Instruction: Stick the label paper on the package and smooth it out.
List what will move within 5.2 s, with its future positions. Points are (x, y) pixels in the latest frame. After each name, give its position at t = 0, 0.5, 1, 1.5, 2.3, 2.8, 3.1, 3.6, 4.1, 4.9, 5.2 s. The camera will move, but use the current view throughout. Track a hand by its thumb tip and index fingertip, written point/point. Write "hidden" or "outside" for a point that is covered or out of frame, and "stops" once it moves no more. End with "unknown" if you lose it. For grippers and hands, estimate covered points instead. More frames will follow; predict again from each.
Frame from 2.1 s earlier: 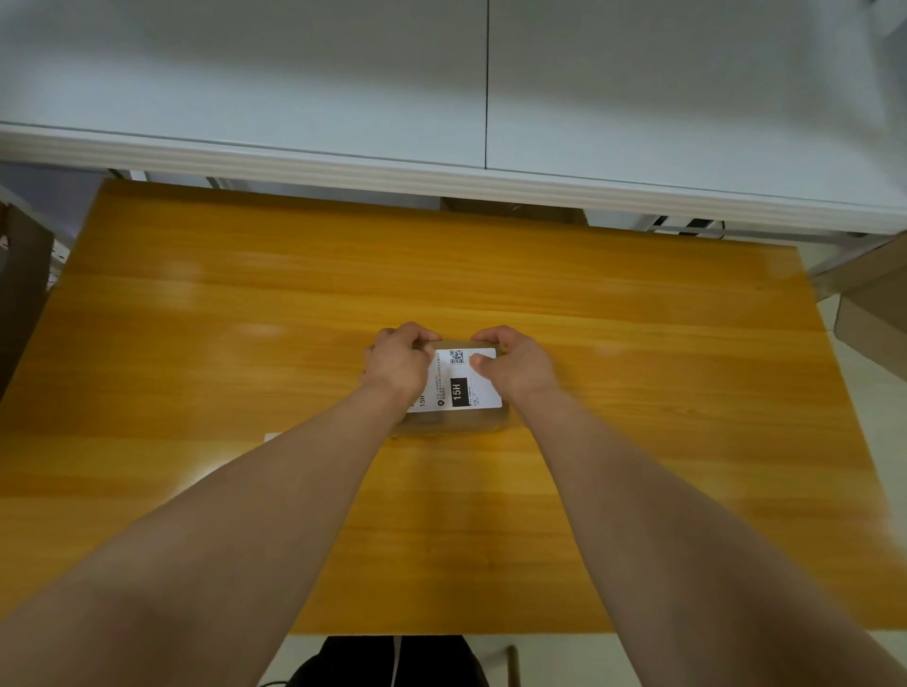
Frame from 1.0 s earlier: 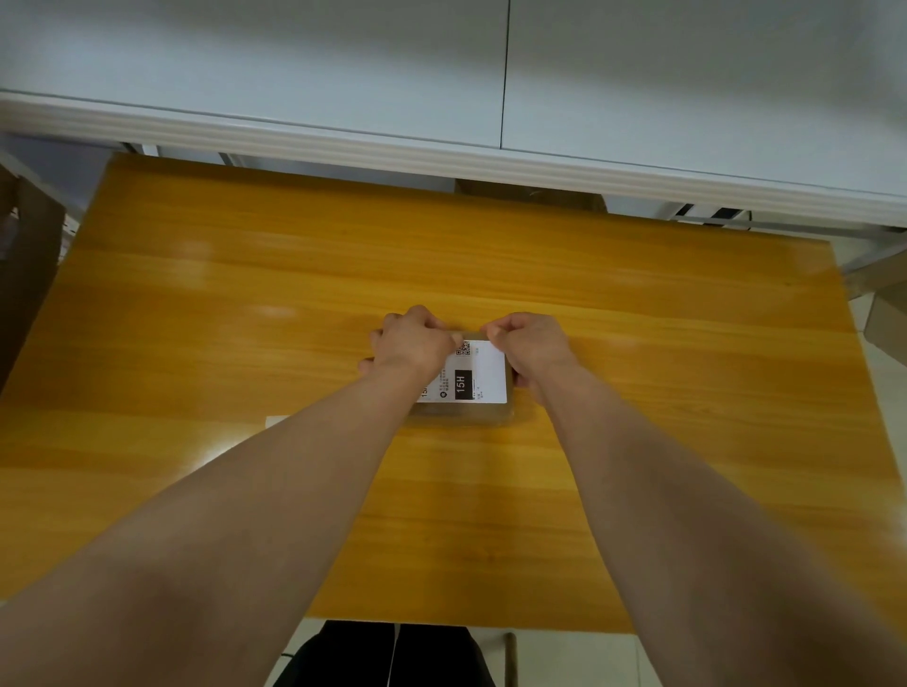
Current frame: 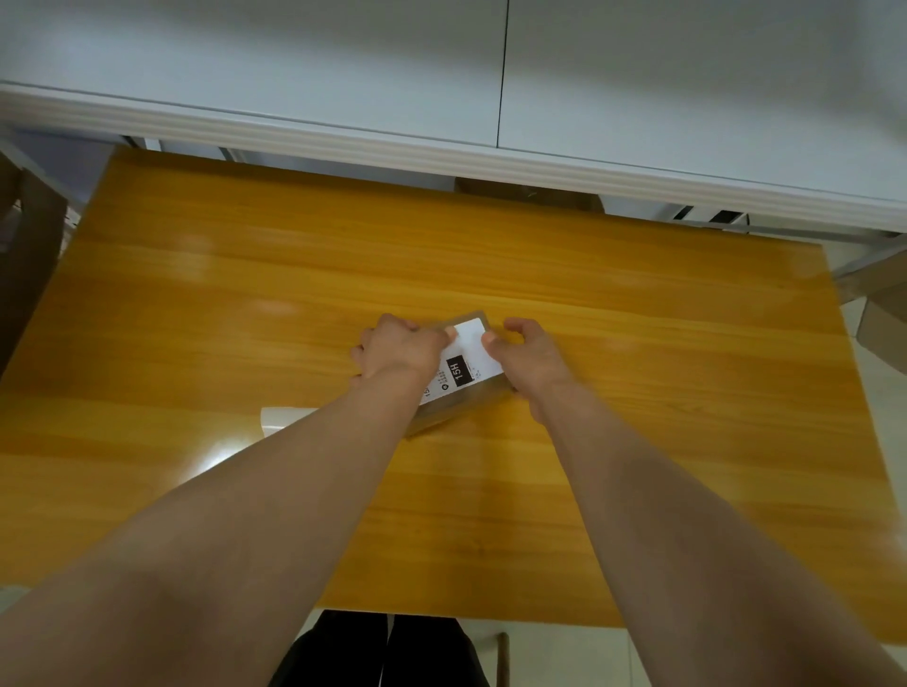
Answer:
small cardboard box with white shipping label: (446, 373) (455, 385) (452, 391) (453, 397) (440, 388) (443, 393) (450, 394) (463, 385) (460, 386) (464, 383) (468, 383)
left hand: (453, 322)/(417, 332) (434, 355)/(395, 315) (439, 376)/(445, 328) (439, 340)/(441, 331) (452, 371)/(449, 323) (470, 349)/(453, 321) (464, 330)/(444, 325) (430, 338)/(395, 330) (443, 363)/(436, 316) (440, 353)/(439, 321) (429, 345)/(438, 322)
right hand: (486, 332)/(501, 321) (460, 350)/(480, 320) (452, 378)/(467, 330) (455, 342)/(462, 337) (457, 388)/(457, 328) (464, 344)/(459, 332) (462, 326)/(455, 322) (460, 329)/(473, 320) (430, 355)/(446, 323) (443, 361)/(448, 333) (447, 350)/(449, 331)

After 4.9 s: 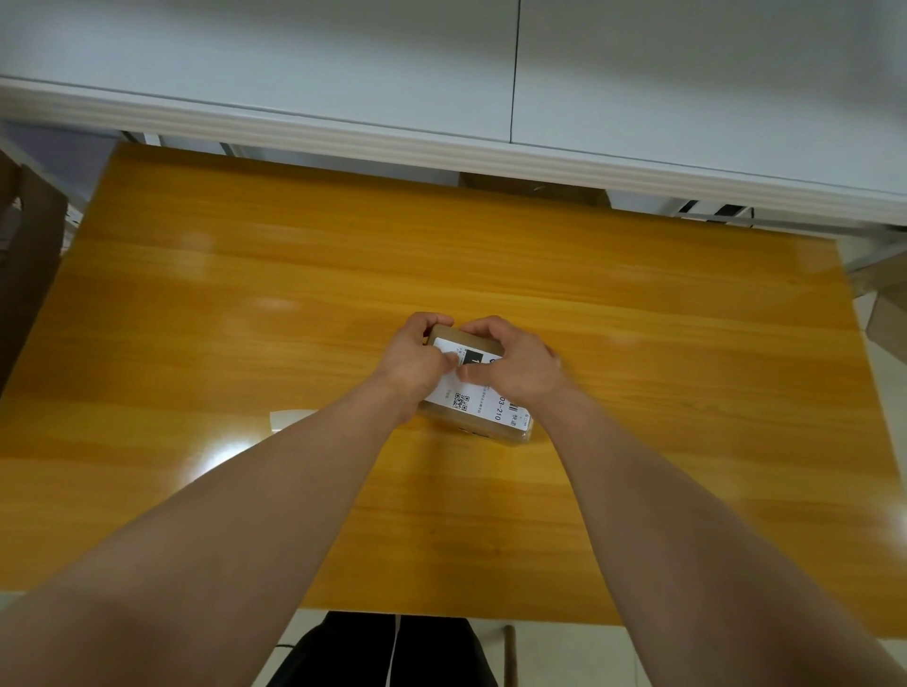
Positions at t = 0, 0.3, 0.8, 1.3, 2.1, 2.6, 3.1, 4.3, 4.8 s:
left hand: (455, 354)/(453, 321) (443, 346)/(452, 322) (463, 352)/(453, 323) (487, 384)/(474, 322) (485, 356)/(472, 335) (479, 350)/(469, 336) (493, 388)/(474, 320) (501, 350)/(472, 342) (480, 334)/(453, 339)
right hand: (458, 362)/(462, 333) (462, 350)/(463, 332) (464, 333)/(462, 335) (478, 375)/(481, 329) (480, 364)/(477, 329) (497, 340)/(485, 324) (490, 386)/(497, 332) (519, 353)/(490, 334) (506, 362)/(520, 325)

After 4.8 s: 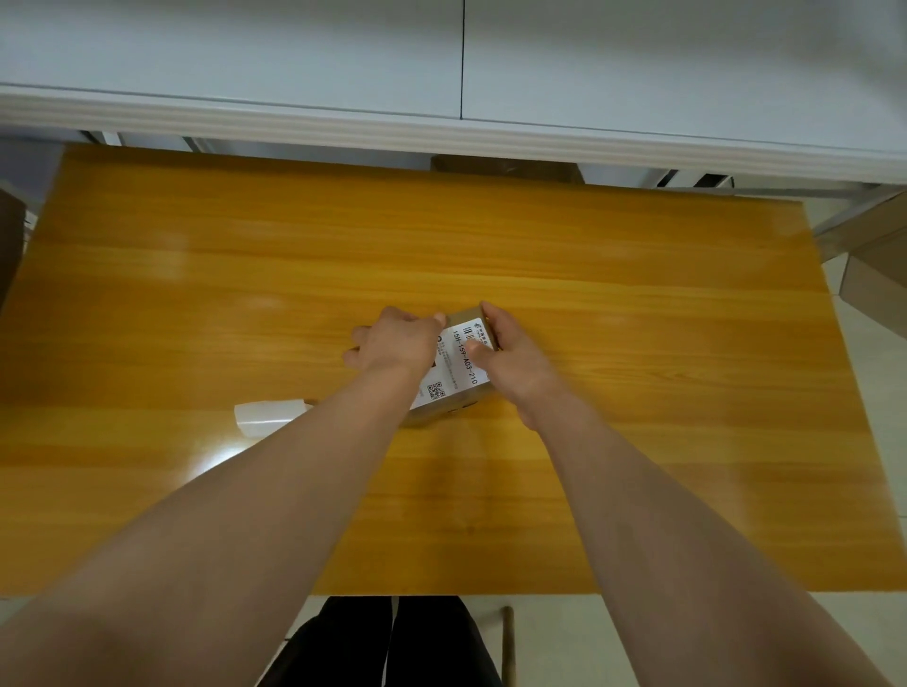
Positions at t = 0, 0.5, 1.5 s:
left hand: (439, 313)/(415, 321) (450, 353)/(438, 315) (391, 274)/(404, 299)
right hand: (466, 340)/(482, 303) (456, 355)/(466, 306) (474, 282)/(476, 281)

